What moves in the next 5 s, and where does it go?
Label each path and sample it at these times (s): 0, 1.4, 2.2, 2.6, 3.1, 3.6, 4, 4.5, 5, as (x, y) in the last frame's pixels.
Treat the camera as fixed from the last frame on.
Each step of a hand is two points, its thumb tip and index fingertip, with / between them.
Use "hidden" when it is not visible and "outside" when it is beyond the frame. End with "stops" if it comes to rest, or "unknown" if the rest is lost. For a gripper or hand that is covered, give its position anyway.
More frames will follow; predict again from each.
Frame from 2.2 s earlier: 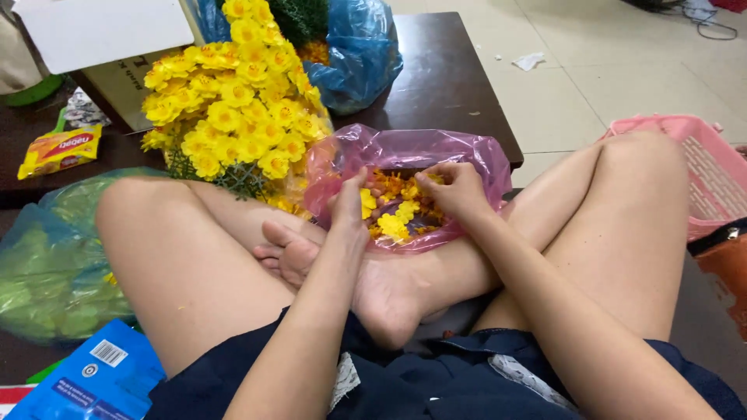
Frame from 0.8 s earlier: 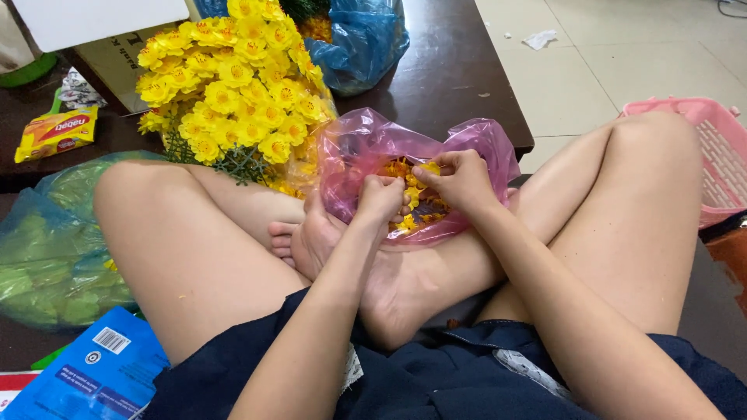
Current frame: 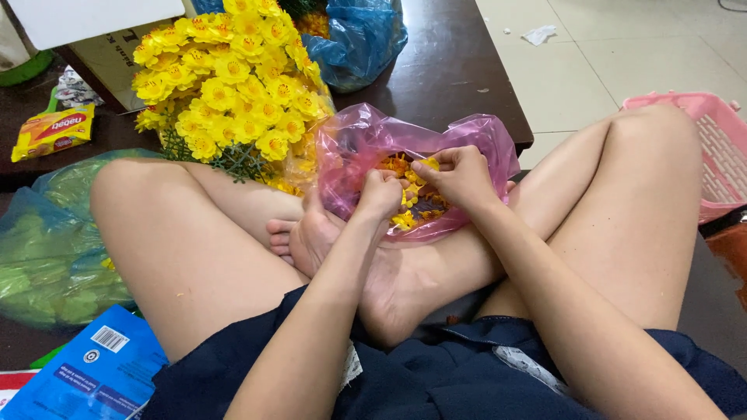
yellow fabric petal layer: hidden (386, 169) (381, 188) (374, 187) (365, 186) (369, 185) (371, 185) (364, 184) (371, 185)
left hand: (391, 176)/(391, 175) (408, 160)/(391, 169) (376, 144)/(384, 171) (376, 138)/(381, 179) (346, 136)/(368, 172) (351, 146)/(378, 163) (342, 144)/(381, 163) (343, 143)/(368, 170) (388, 151)/(387, 163)

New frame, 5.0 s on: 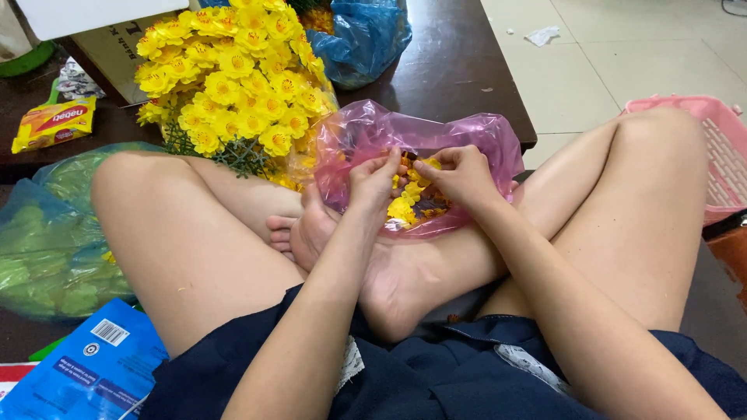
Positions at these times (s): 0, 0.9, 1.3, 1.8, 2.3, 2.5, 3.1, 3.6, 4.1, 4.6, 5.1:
yellow artificial flower head: (431, 163) (438, 157) (439, 156) (431, 153) (426, 156) (428, 157) (445, 152) (454, 146) (434, 151) (421, 153) (411, 151)
yellow fabric petal layer: (377, 180) (392, 181) (375, 178) (389, 170) (407, 167) (407, 169) (416, 164) (427, 185) (409, 156) (400, 158) hidden
left hand: (394, 146)/(392, 159) (368, 136)/(401, 173) (343, 139)/(381, 170) (350, 128)/(400, 141) (382, 124)/(421, 137) (386, 128)/(422, 139) (433, 176)/(406, 157) (427, 187)/(415, 161) (416, 151)/(403, 164) (395, 157)/(390, 156) (401, 152)/(398, 145)
right hand: (420, 168)/(426, 165) (426, 157)/(432, 158) (427, 155)/(435, 156) (412, 167)/(424, 152) (410, 175)/(421, 152) (413, 175)/(423, 154) (427, 173)/(441, 151) (428, 161)/(448, 143) (414, 172)/(428, 143) (411, 158)/(411, 144) (410, 177)/(413, 165)

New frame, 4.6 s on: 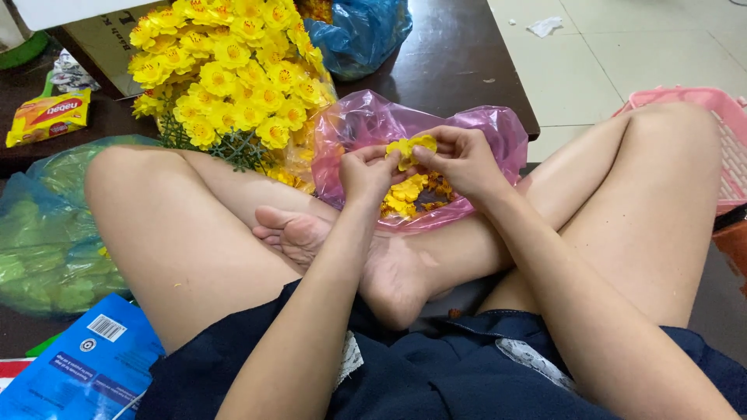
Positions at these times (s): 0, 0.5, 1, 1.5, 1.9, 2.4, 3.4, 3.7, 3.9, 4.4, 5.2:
yellow artificial flower head: (421, 146) (411, 144) (414, 144) (418, 146) (421, 141) (430, 152) (447, 140) (446, 142) (443, 145) stops
yellow fabric petal layer: hidden hidden hidden hidden hidden hidden (417, 183) (414, 180) (414, 178) (416, 176) (416, 168)
left hand: (395, 150)/(390, 150) (401, 145)/(398, 138) (405, 146)/(405, 134) (409, 150)/(412, 137) (410, 150)/(411, 132) (420, 165)/(408, 139) (407, 179)/(405, 173) (411, 167)/(403, 156) (412, 170)/(397, 152) (416, 167)/(403, 156) (414, 157)/(394, 143)
right hand: (411, 151)/(411, 137) (410, 170)/(413, 158) (412, 163)/(420, 150) (417, 158)/(423, 150) (416, 147)/(438, 129) (426, 144)/(429, 142) (436, 135)/(445, 134) (432, 136)/(441, 137) (431, 140)/(438, 141) (431, 140)/(440, 143) (423, 166)/(435, 144)

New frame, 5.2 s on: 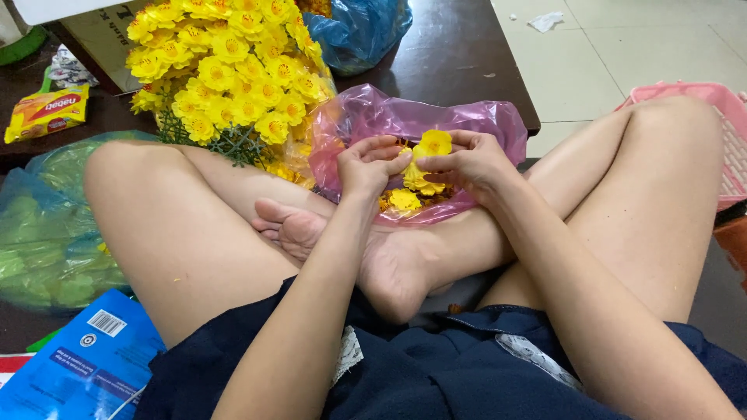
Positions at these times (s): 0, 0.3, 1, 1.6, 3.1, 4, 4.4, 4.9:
yellow artificial flower head: (435, 144) (438, 139) (452, 131) (444, 135) (421, 143) (420, 153) (431, 152) (425, 146)
yellow fabric petal layer: (413, 166) (414, 157) (426, 153) (421, 159) (411, 145) (411, 155) (411, 151) (410, 144)
left hand: (411, 155)/(391, 141) (413, 153)/(393, 142) (420, 159)/(403, 147) (418, 153)/(406, 148) (402, 135)/(409, 132) (403, 122)/(413, 145) (398, 134)/(404, 138) (405, 137)/(401, 132)
right hand: (420, 163)/(432, 142) (425, 161)/(436, 138) (440, 154)/(452, 128) (433, 159)/(443, 132) (416, 161)/(421, 150) (422, 164)/(425, 159) (420, 162)/(424, 159) (421, 155)/(424, 150)

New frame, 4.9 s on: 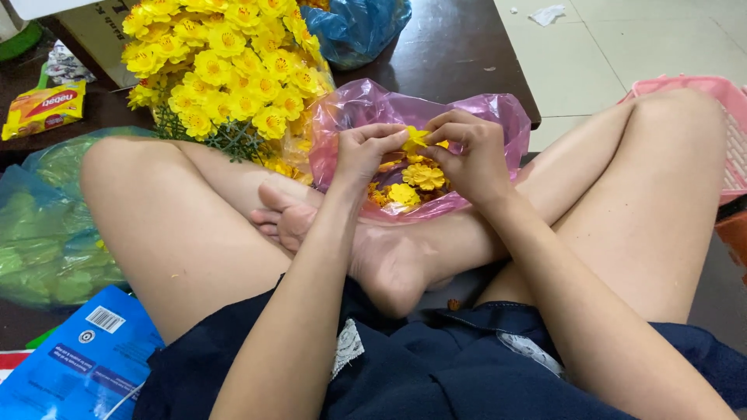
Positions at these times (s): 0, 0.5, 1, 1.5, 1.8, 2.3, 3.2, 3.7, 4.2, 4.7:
yellow artificial flower head: (427, 141) (429, 140) (428, 138) (427, 140) (428, 139) (420, 133) (437, 135) (360, 153) (394, 185) (393, 192)
yellow fabric petal layer: (412, 139) (420, 126) hidden hidden hidden hidden hidden hidden hidden hidden
branch of yellow artificial blossoms: (236, 89) (236, 89) (236, 89) (236, 89) (236, 89) (236, 89) (236, 89) (267, 65) (372, 144) (377, 155)
left hand: (407, 132)/(403, 127) (414, 129)/(408, 121) (412, 135)/(417, 126) (412, 136)/(420, 128) (414, 137)/(422, 131) (403, 133)/(403, 115) (232, 132)/(227, 126) (255, 89)/(251, 96) (355, 167)/(351, 156) (361, 173)/(355, 164)
right hand: (423, 150)/(426, 146) (421, 148)/(423, 141) (423, 146)/(429, 142) (424, 148)/(431, 145) (423, 148)/(435, 144) (416, 145)/(436, 117) (425, 135)/(429, 131) (351, 160)/(348, 141) (363, 197)/(373, 168) (367, 197)/(381, 167)

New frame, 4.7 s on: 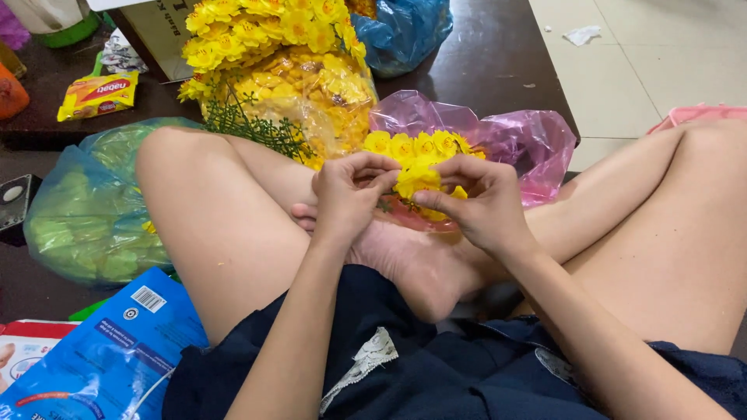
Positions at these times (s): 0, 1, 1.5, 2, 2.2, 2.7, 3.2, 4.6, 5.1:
yellow artificial flower head: (437, 198) (416, 194) (405, 193) (405, 189) (402, 187) (408, 190) (409, 194) hidden hidden
branch of yellow artificial blossoms: (418, 161) (414, 166) (418, 164) (422, 163) (416, 160) (418, 160) (419, 160) (423, 175) (329, 82)
left hand: (401, 178)/(396, 168) (395, 190)/(407, 179) (391, 192)/(402, 181) (389, 188)/(397, 178) (386, 185)/(396, 171) (396, 187)/(400, 182) (399, 186)/(410, 186) (399, 130)/(362, 153) (267, 87)/(274, 105)
right hand: (410, 202)/(425, 173) (408, 198)/(413, 194) (405, 192)/(411, 197) (410, 188)/(419, 192) (406, 187)/(413, 185) (407, 192)/(415, 193) (414, 198)/(419, 197) (418, 177)/(426, 173) (440, 169)/(426, 149)

